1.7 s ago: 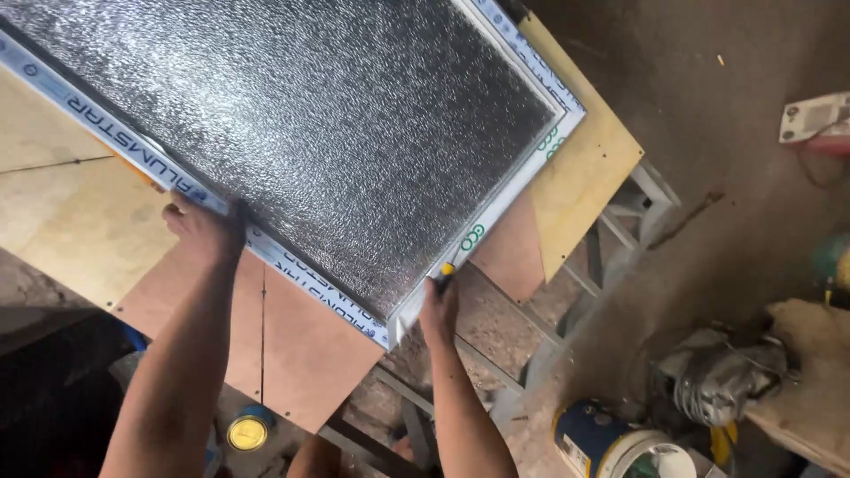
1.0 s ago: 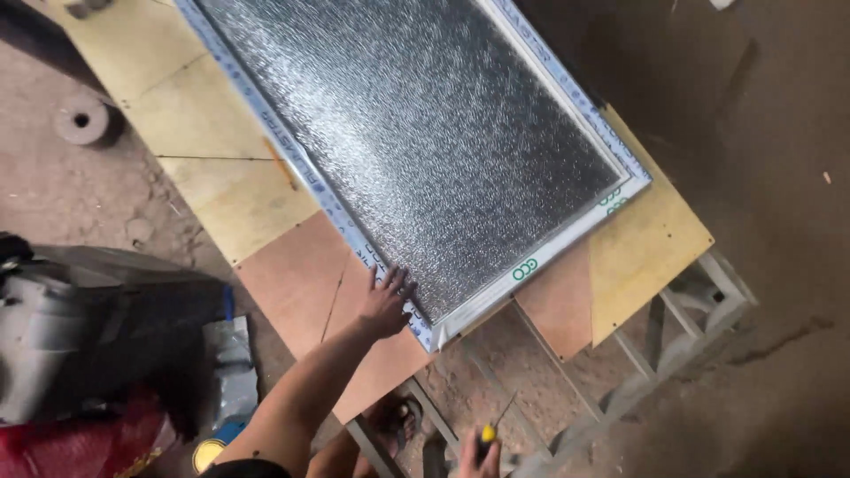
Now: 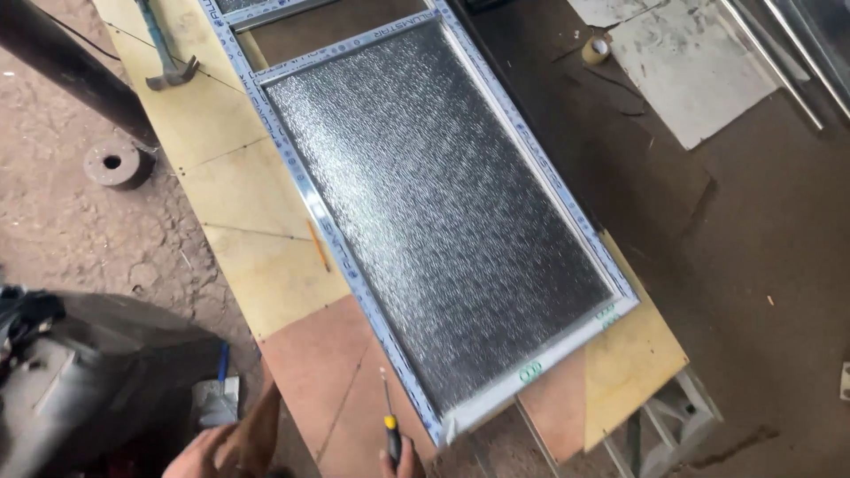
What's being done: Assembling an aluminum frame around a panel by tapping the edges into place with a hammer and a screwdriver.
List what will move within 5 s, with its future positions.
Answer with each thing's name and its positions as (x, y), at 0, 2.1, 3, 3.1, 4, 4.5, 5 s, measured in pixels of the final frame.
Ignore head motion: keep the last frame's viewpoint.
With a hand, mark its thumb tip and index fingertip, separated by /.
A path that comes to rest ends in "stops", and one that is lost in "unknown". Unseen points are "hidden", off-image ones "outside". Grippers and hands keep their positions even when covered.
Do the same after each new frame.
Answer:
yellow and black screwdriver: (392, 428) (447, 452) (405, 399) (425, 437) (450, 421) stops
claw hammer with blue handle: (159, 44) hidden (512, 437) (507, 442) (502, 423) (500, 407) (501, 403)
right hand: (375, 430)/(393, 416) (439, 460)/(461, 459) outside outside outside outside outside

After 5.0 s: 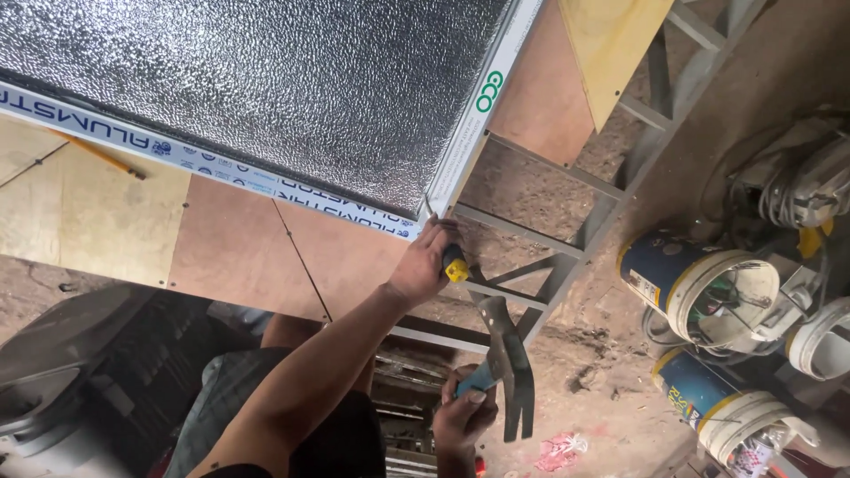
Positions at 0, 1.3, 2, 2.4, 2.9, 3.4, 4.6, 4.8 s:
yellow and black screwdriver: (448, 251) (449, 245) (456, 244) (458, 238) (461, 239) (462, 231) (454, 260) (456, 257)
claw hammer with blue handle: (485, 374) (481, 330) (497, 357) (499, 330) (516, 370) (511, 318) (522, 349) (529, 369)
left hand: (462, 262)/(463, 242) (465, 251)/(465, 236) (470, 248)/(470, 233) (474, 247)/(472, 228) (474, 251)/(475, 227) (468, 241)/(475, 225) (464, 271)/(463, 249) (465, 269)/(463, 245)
right hand: (475, 387)/(453, 375) (477, 356)/(455, 359) (490, 374)/(462, 367) (493, 356)/(467, 353) (507, 379)/(480, 375) (505, 343)/(479, 341) (521, 368)/(490, 372) (521, 383)/(486, 377)

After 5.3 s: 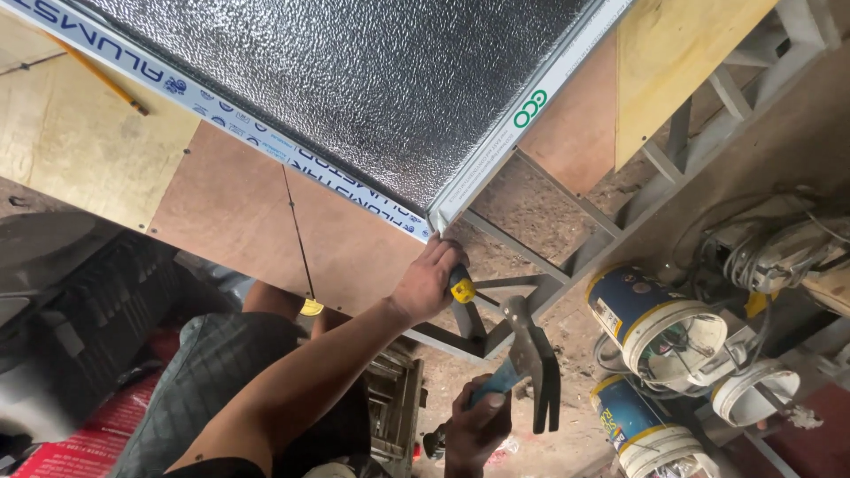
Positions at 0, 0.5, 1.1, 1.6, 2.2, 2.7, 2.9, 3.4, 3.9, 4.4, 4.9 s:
yellow and black screwdriver: (454, 271) (454, 271) (453, 271) (450, 278) (473, 246) (480, 236) (481, 239) (481, 236) (475, 240) (477, 245) (477, 236)
claw hammer with blue handle: (506, 374) (515, 407) (498, 393) (484, 362) (502, 375) (511, 369) (514, 391) (512, 377) (524, 379) (511, 359) (497, 331)
left hand: (464, 283)/(466, 267) (462, 285)/(466, 263) (461, 286)/(466, 263) (461, 286)/(464, 270) (484, 260)/(492, 240) (491, 252)/(497, 232) (488, 252)/(498, 230) (486, 250)/(497, 229) (485, 254)/(492, 233) (486, 258)/(495, 234) (491, 249)/(496, 229)
right hand: (503, 396)/(470, 385) (511, 418)/(474, 402) (493, 403)/(475, 398) (480, 385)/(452, 383) (494, 390)/(461, 379) (507, 389)/(467, 373) (507, 394)/(467, 381) (494, 374)/(469, 373) (522, 396)/(470, 384) (507, 373)/(469, 373) (491, 359)/(485, 359)

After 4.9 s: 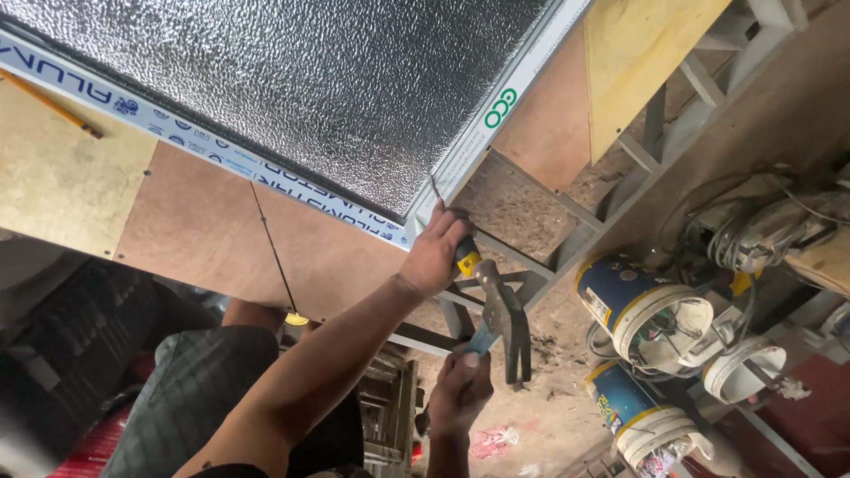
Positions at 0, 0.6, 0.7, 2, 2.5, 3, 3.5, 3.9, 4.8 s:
yellow and black screwdriver: (460, 242) (464, 237) (464, 237) (473, 228) (478, 223) (480, 220) (479, 220) (480, 217) (489, 207)
claw hammer with blue handle: (486, 335) (495, 331) (496, 335) (495, 322) (528, 371) (521, 348) (514, 337) (505, 311) (535, 354)
left hand: (475, 254)/(479, 234) (477, 247)/(480, 227) (477, 249)/(480, 229) (486, 239)/(489, 217) (487, 234)/(494, 213) (490, 233)/(498, 212) (490, 232)/(497, 209) (495, 229)/(500, 210) (497, 220)/(506, 198)
right hand: (481, 364)/(475, 364) (483, 355)/(455, 353) (490, 357)/(460, 356) (494, 354)/(466, 350) (519, 392)/(479, 370) (502, 357)/(482, 356) (510, 363)/(474, 351) (492, 339)/(466, 336) (519, 381)/(484, 352)

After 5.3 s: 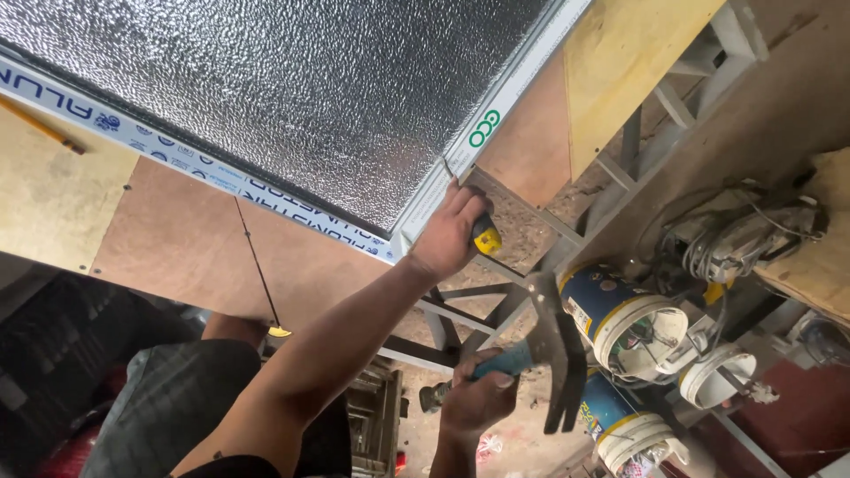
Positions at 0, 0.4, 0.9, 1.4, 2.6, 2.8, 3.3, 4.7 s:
yellow and black screwdriver: (477, 220) (474, 219) (480, 219) (483, 213) (483, 212) (483, 210) (479, 216) (466, 238)
claw hammer with blue handle: (518, 357) (500, 320) (535, 362) (535, 348) (538, 347) (509, 307) (529, 355) (505, 343)
left hand: (485, 236)/(492, 215) (481, 227)/(486, 209) (487, 230)/(495, 209) (492, 230)/(499, 209) (495, 226)/(500, 208) (494, 222)/(497, 205) (491, 228)/(495, 211) (478, 251)/(483, 231)
right hand: (508, 385)/(475, 359) (491, 347)/(461, 351) (523, 384)/(485, 358) (526, 376)/(484, 358) (528, 376)/(489, 353) (503, 343)/(473, 337) (516, 383)/(478, 360) (500, 372)/(460, 374)

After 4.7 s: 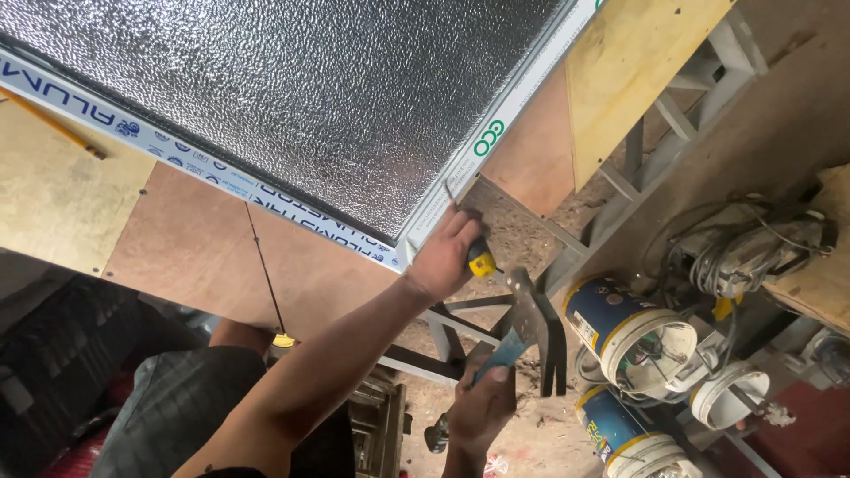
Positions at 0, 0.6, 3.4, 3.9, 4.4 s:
yellow and black screwdriver: (473, 244) (462, 245) (488, 72) (474, 71) (476, 68)
claw hammer with blue handle: (511, 347) (487, 334) hidden hidden hidden
left hand: (484, 257)/(489, 238) (474, 257)/(479, 239) (483, 86)/(521, 49) (485, 91)/(509, 52) (480, 90)/(517, 47)
right hand: (507, 375)/(466, 379) (482, 371)/(455, 363) unknown

